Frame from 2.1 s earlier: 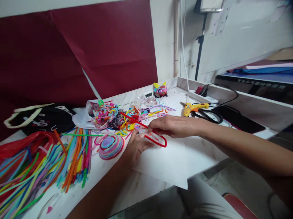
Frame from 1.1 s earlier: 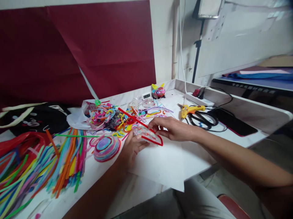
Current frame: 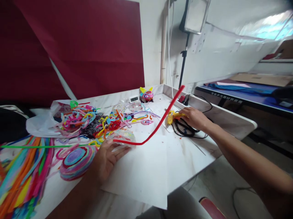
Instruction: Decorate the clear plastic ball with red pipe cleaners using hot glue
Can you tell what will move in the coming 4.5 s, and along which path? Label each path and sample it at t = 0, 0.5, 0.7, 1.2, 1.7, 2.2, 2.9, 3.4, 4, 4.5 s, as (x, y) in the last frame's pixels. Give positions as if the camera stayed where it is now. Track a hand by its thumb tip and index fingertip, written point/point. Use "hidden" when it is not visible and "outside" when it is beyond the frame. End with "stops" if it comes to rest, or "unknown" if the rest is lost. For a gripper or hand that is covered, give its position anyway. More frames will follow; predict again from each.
clear plastic ball half: (123, 139) (123, 139) (123, 141) (123, 143) (122, 141) (121, 138) (130, 130) (132, 133) (126, 132) (127, 132)
red pipe cleaner: (153, 134) (151, 127) (152, 128) (147, 119) (139, 112) (131, 105) (135, 95) (136, 96) (137, 96) (150, 99)
yellow hot glue gun: (174, 116) (172, 116) (171, 113) (171, 95) (173, 110) (166, 109) (164, 113) (166, 119) (163, 124) (164, 125)
left hand: (115, 139)/(122, 136) (114, 139)/(122, 135) (114, 140)/(120, 137) (110, 139)/(118, 138) (110, 140)/(117, 138) (107, 140)/(116, 137) (121, 128)/(128, 125) (126, 132)/(125, 127) (129, 134)/(123, 129) (132, 134)/(124, 126)
right hand: (183, 117)/(179, 115) (178, 117)/(178, 116) (177, 115)/(176, 114) (176, 106)/(179, 95) (177, 124)/(185, 120) (171, 121)/(174, 119) (163, 125)/(163, 120) (163, 130)/(165, 122) (162, 134)/(164, 124) (161, 134)/(164, 124)

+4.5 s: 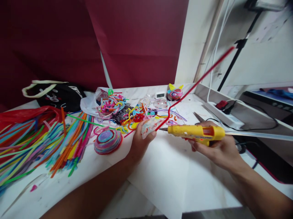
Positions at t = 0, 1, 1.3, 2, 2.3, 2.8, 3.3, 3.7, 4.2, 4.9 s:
red pipe cleaner: (182, 98) (172, 137) stops
yellow hot glue gun: (198, 133) (192, 133) (191, 134) stops
right hand: (190, 142)/(195, 131) (187, 142)/(187, 139) (187, 144)/(188, 136) (187, 144)/(188, 135) (187, 144)/(188, 137) (187, 144)/(187, 138) (187, 145)/(187, 136) (187, 143)/(186, 137) (188, 145)/(186, 135) (188, 145)/(186, 137)

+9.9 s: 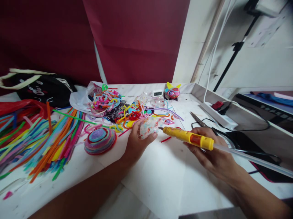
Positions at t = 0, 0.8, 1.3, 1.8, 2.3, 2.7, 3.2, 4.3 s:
yellow hot glue gun: (190, 138) (192, 135) (191, 137) (191, 137) (194, 134) (194, 133) (195, 133) (196, 131)

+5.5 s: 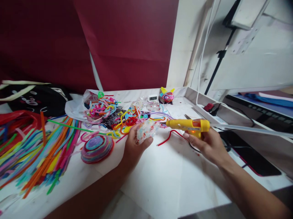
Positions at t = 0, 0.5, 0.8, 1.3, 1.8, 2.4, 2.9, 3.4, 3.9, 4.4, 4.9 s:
clear plastic ball half: (146, 131) (142, 128) (142, 128) (142, 127) (143, 128) (145, 129) (146, 130) (150, 133) stops
red pipe cleaner: (173, 131) (173, 131) (173, 131) (173, 131) (164, 143) (200, 129) (183, 125) stops
yellow hot glue gun: (190, 126) (188, 118) (177, 122) (170, 126) stops
left hand: (152, 137)/(141, 124) (147, 132)/(138, 122) (147, 132)/(139, 122) (147, 133)/(138, 122) (147, 133)/(138, 122) (149, 135)/(140, 122) (151, 136)/(142, 122) (155, 141)/(146, 124) (156, 142)/(146, 125) stops
right hand: (184, 135)/(186, 129) (184, 127)/(190, 125) (177, 130)/(180, 127) (167, 131)/(172, 129) (165, 143)/(161, 142) (200, 91)/(205, 89) (179, 133)/(175, 131) (171, 140)/(168, 138) (169, 142)/(167, 139) (170, 141)/(165, 140) (170, 141)/(164, 141)

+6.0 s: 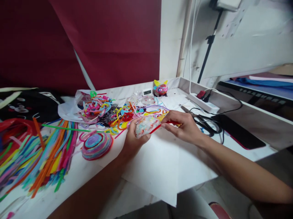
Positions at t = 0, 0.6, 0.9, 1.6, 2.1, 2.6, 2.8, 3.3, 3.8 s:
clear plastic ball half: (146, 126) (147, 125) (148, 124) (149, 126) (151, 127) (153, 130) stops
red pipe cleaner: (168, 122) (171, 122) (171, 121) (167, 123) (168, 128) (169, 130) (170, 131) (167, 133) (167, 132)
left hand: (150, 133)/(141, 119) (148, 133)/(142, 119) (148, 134)/(142, 119) (149, 137)/(144, 118) (148, 139)/(146, 119) (151, 142)/(150, 120) (150, 142)/(150, 121) (148, 141)/(148, 123) (148, 139)/(150, 124)
right hand: (163, 125)/(162, 125) (164, 124)/(163, 125) (164, 125)/(163, 125) (163, 128)/(165, 124) (165, 132)/(168, 125) (168, 135)/(171, 128) (168, 135)/(172, 128) (167, 134)/(163, 120) (167, 134)/(161, 122)

